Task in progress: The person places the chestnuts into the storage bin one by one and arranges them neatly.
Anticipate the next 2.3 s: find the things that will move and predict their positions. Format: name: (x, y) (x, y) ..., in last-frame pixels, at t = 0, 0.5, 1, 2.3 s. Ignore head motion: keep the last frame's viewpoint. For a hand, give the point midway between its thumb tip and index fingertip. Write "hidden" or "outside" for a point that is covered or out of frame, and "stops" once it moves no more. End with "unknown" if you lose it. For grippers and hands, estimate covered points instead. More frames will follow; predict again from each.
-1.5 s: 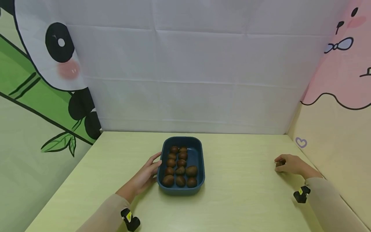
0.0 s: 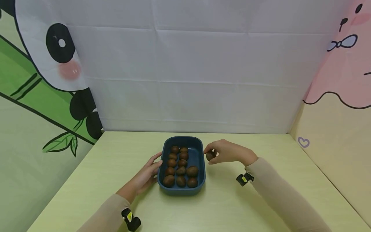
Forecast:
brown chestnut: (211, 155) (193, 157) (193, 159) (194, 163)
right hand: (201, 159) (185, 158) stops

